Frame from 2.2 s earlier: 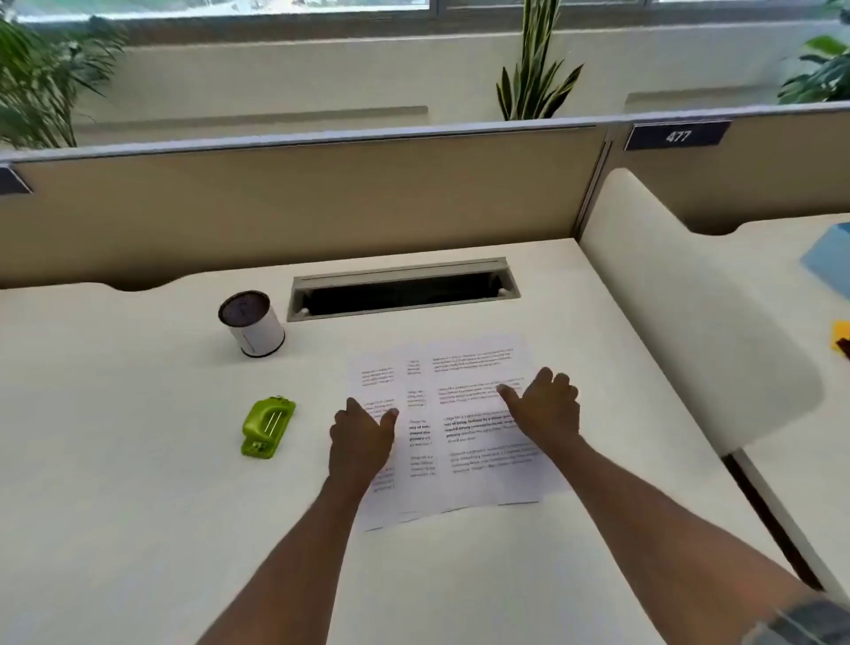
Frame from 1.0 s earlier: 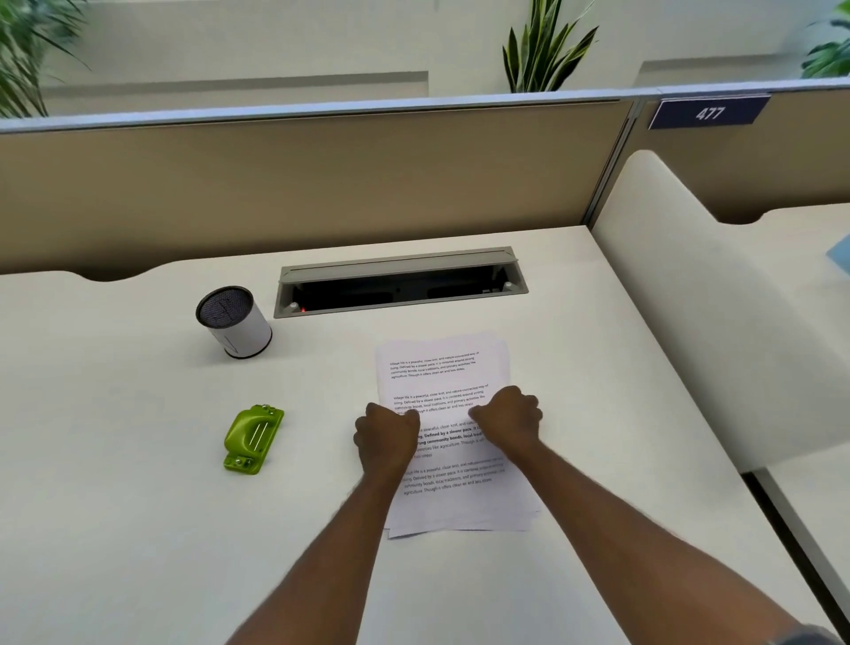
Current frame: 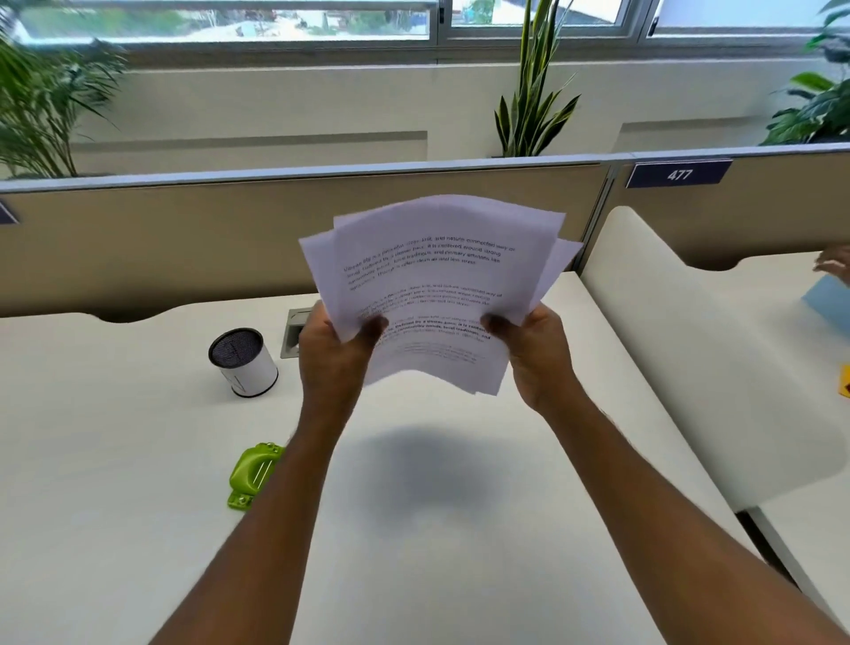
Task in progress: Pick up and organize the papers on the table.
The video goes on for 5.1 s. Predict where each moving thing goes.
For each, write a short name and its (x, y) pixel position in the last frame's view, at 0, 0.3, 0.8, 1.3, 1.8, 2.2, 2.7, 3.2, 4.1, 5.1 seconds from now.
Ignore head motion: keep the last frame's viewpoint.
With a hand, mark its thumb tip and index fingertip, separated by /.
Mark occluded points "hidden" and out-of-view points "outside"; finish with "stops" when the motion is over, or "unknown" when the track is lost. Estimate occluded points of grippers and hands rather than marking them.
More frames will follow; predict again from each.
stack of printed papers: (436, 295) (437, 377) (441, 386) (425, 345) (424, 346) (423, 332) (444, 390) (442, 379) (456, 367) (454, 375)
left hand: (384, 318)/(369, 302) (398, 393)/(392, 392) (394, 405)/(390, 412) (343, 313)/(336, 305) (353, 332)/(336, 351) (349, 353)/(344, 346) (378, 426)/(363, 426) (360, 381)/(353, 375) (417, 341)/(422, 356) (400, 386)/(398, 380)
right hand: (480, 320)/(482, 305) (468, 386)/(471, 375) (478, 398)/(477, 395) (493, 333)/(488, 339) (524, 342)/(520, 336) (526, 310)/(525, 301) (510, 389)/(506, 375) (522, 346)/(518, 344) (491, 301)/(494, 309) (495, 362)/(492, 350)

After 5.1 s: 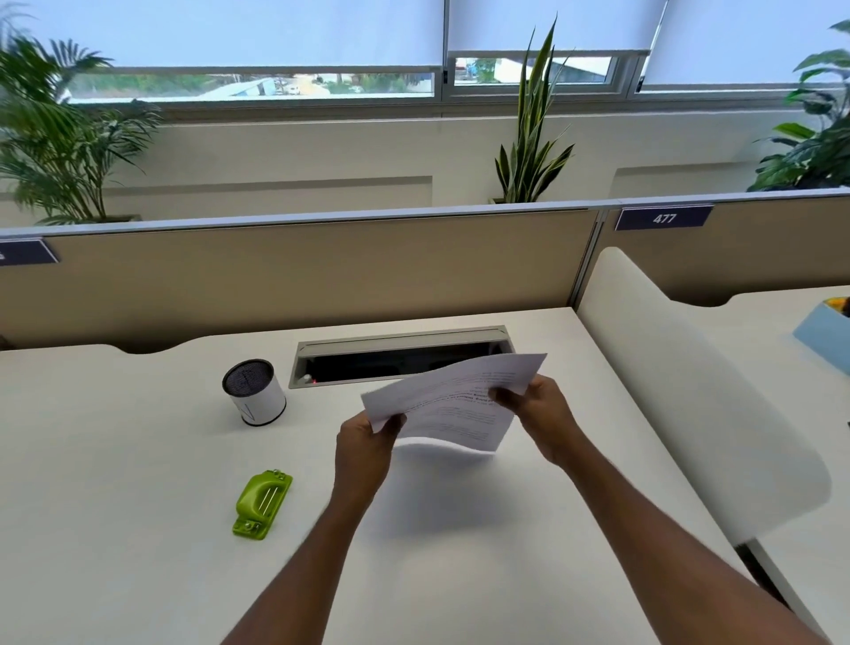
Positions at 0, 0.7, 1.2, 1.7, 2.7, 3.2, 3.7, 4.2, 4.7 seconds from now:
stack of printed papers: (452, 403) (461, 381) (446, 376) (439, 388) (461, 382) (466, 386) (445, 377) (442, 371) (442, 407)
left hand: (401, 413)/(399, 408) (375, 346)/(380, 346) (371, 352)/(361, 377) (371, 411)/(365, 409) (372, 405)/(369, 413) (390, 392)/(394, 392) (411, 358)/(417, 379) (405, 377)/(406, 379) (398, 396)/(400, 403)
right hand: (490, 391)/(487, 379) (492, 347)/(488, 357) (550, 379)/(543, 379) (528, 368)/(524, 361) (530, 330)/(526, 337) (515, 324)/(515, 338) (513, 351)/(515, 354) (506, 339)/(504, 333) (486, 381)/(483, 382)

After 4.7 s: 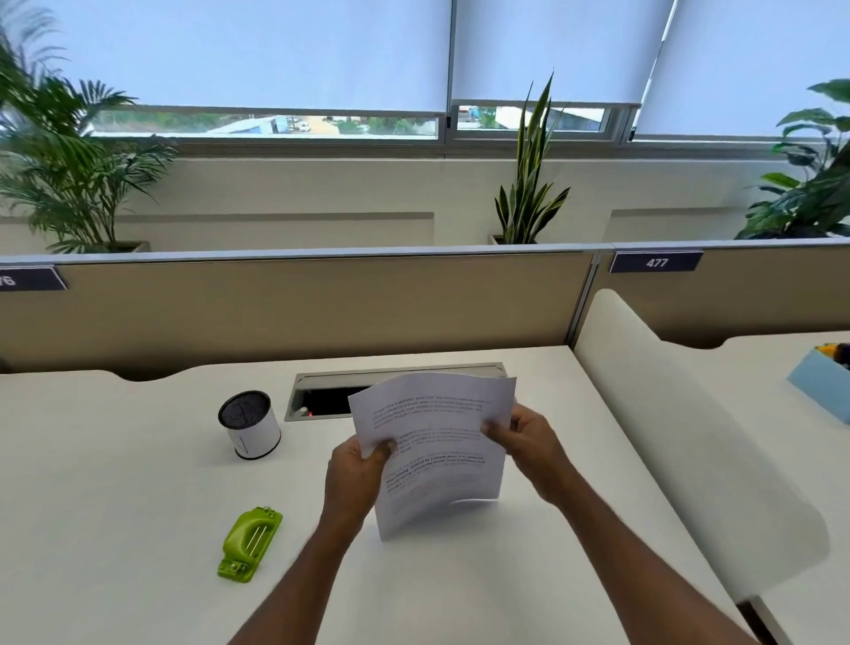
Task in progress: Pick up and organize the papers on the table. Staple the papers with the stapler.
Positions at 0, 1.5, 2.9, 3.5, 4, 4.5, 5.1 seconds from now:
stack of printed papers: (437, 447) (444, 524) (453, 513) (446, 510) (444, 515) (424, 519) (424, 520)
green hole punch: (250, 543) (240, 534) (367, 504) (363, 504) stops
left hand: (394, 434)/(395, 441) (288, 518)/(290, 500) (372, 496)/(359, 509) (365, 487)/(356, 511) (356, 486)/(348, 508) (356, 487)/(347, 503) (364, 494)/(339, 511)
right hand: (482, 422)/(479, 421) (488, 523)/(480, 517) (492, 521)/(484, 506) (484, 515)/(475, 502) (483, 517)/(475, 505) (464, 522)/(457, 509) (463, 519)/(455, 509)

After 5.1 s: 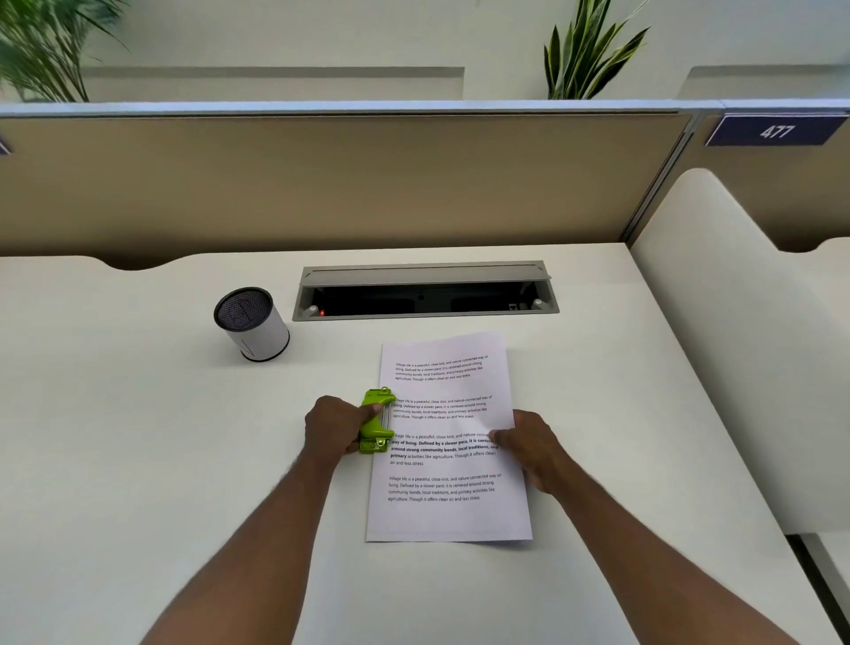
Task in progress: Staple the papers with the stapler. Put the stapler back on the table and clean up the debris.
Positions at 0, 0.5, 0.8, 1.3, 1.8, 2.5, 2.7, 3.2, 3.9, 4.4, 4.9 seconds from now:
stack of printed papers: (448, 435) (447, 436) (448, 434) (465, 432) (517, 397) (596, 393) stops
left hand: (383, 407)/(356, 425) (384, 407)/(356, 423) (382, 399)/(366, 422) (385, 391)/(366, 421) (450, 385)/(448, 402) (542, 374)/(541, 378) (539, 378)/(532, 378) (496, 388)/(479, 373) (386, 398)/(373, 406) (383, 394)/(373, 404) (378, 390)/(365, 397)
right hand: (493, 440)/(483, 427) (491, 438)/(483, 424) (491, 438)/(484, 425) (510, 437)/(505, 424) (564, 409)/(555, 392) (648, 387)/(649, 383) (640, 388)/(644, 384) (512, 402)/(532, 383) (428, 428)/(448, 402) stops

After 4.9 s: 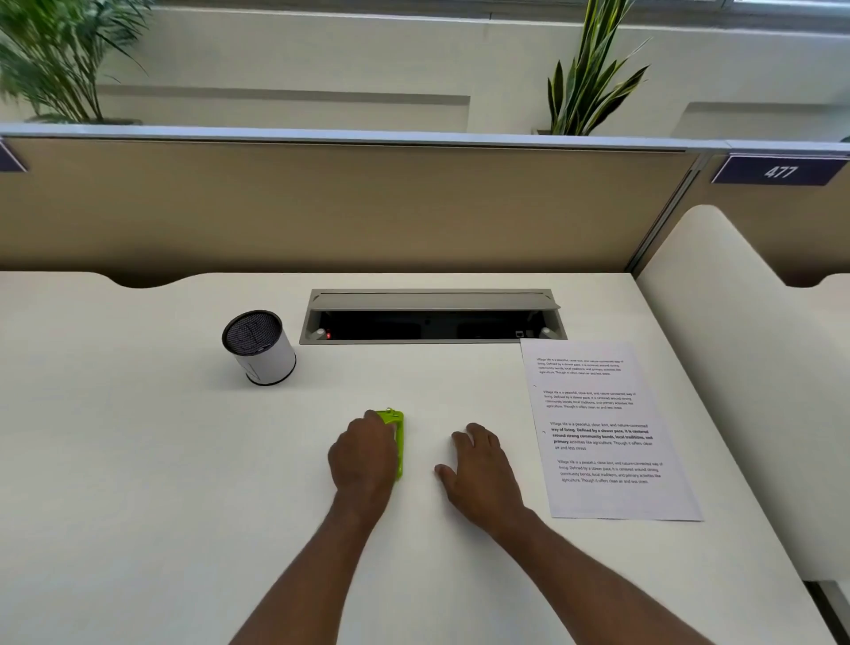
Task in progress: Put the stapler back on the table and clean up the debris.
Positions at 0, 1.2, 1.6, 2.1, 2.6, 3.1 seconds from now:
green hole punch: (386, 438) (274, 445) stops
left hand: (387, 420)/(373, 426) (359, 498)/(370, 480) (360, 517)/(375, 501) (364, 541)/(377, 514) (373, 455)/(375, 450) (309, 366)/(312, 376)
right hand: (439, 463)/(459, 435) (380, 461)/(379, 443) (393, 509)/(383, 491) (425, 506)/(415, 510) (411, 435)/(394, 434) (263, 315)/(247, 320)

